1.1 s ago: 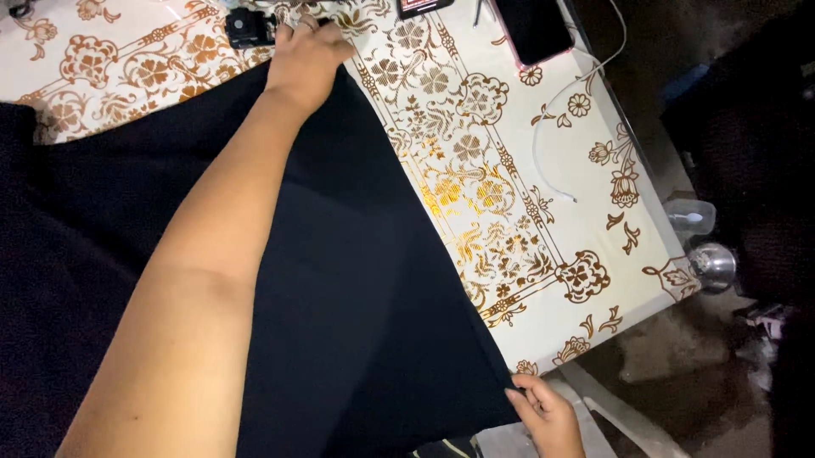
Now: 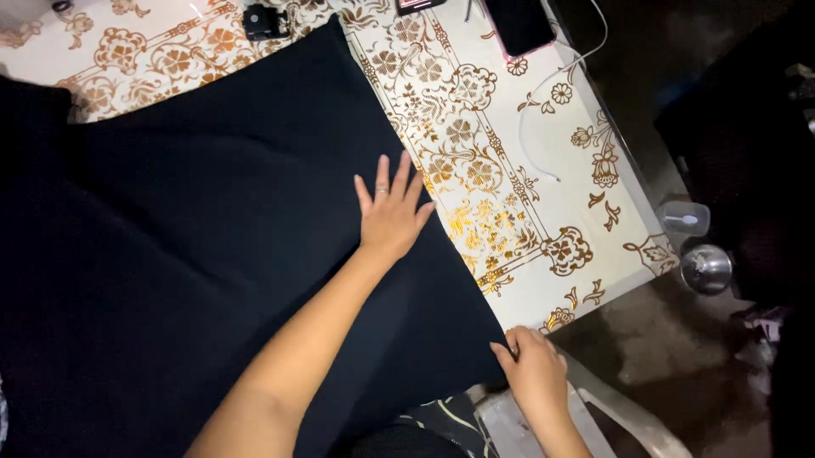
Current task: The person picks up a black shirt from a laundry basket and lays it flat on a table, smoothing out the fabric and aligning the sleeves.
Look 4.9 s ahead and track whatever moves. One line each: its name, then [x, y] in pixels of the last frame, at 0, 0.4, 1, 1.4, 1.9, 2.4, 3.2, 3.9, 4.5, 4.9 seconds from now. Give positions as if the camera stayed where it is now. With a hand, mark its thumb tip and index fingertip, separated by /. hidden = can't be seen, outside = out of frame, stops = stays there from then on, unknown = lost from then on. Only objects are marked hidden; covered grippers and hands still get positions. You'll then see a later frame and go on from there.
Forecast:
black T-shirt: [210, 293] [163, 302] [164, 308] [149, 310] [147, 310] [152, 307] [173, 295] [167, 315] [153, 332] [143, 347]
left hand: [431, 204]/[414, 170] [439, 287]/[439, 274] [423, 302]/[431, 297] [395, 313]/[392, 317] [390, 321]/[395, 321] [428, 369]/[421, 364] [483, 388]/[491, 348] [106, 453]/[99, 454] outside outside
right hand: [494, 343]/[513, 345] [403, 156]/[401, 154] [314, 76]/[319, 69] [289, 91]/[290, 72] [280, 101]/[263, 79] [318, 69]/[309, 53] [367, 133]/[373, 107] [429, 313]/[437, 290] [422, 340]/[428, 317] [423, 342]/[429, 319]

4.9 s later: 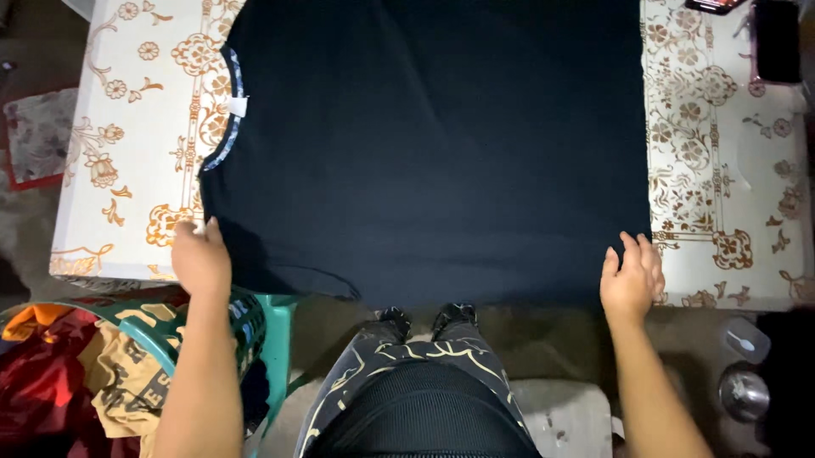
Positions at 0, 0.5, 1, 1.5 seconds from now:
black T-shirt: [436, 132] [421, 139] [419, 137] [426, 137]
left hand: [213, 223]/[198, 235] [214, 277]/[220, 286] [216, 281]/[218, 278] [241, 298]/[238, 304]
right hand: [610, 253]/[625, 237] [635, 299]/[624, 316] [630, 301]/[607, 312] [642, 307]/[629, 314]

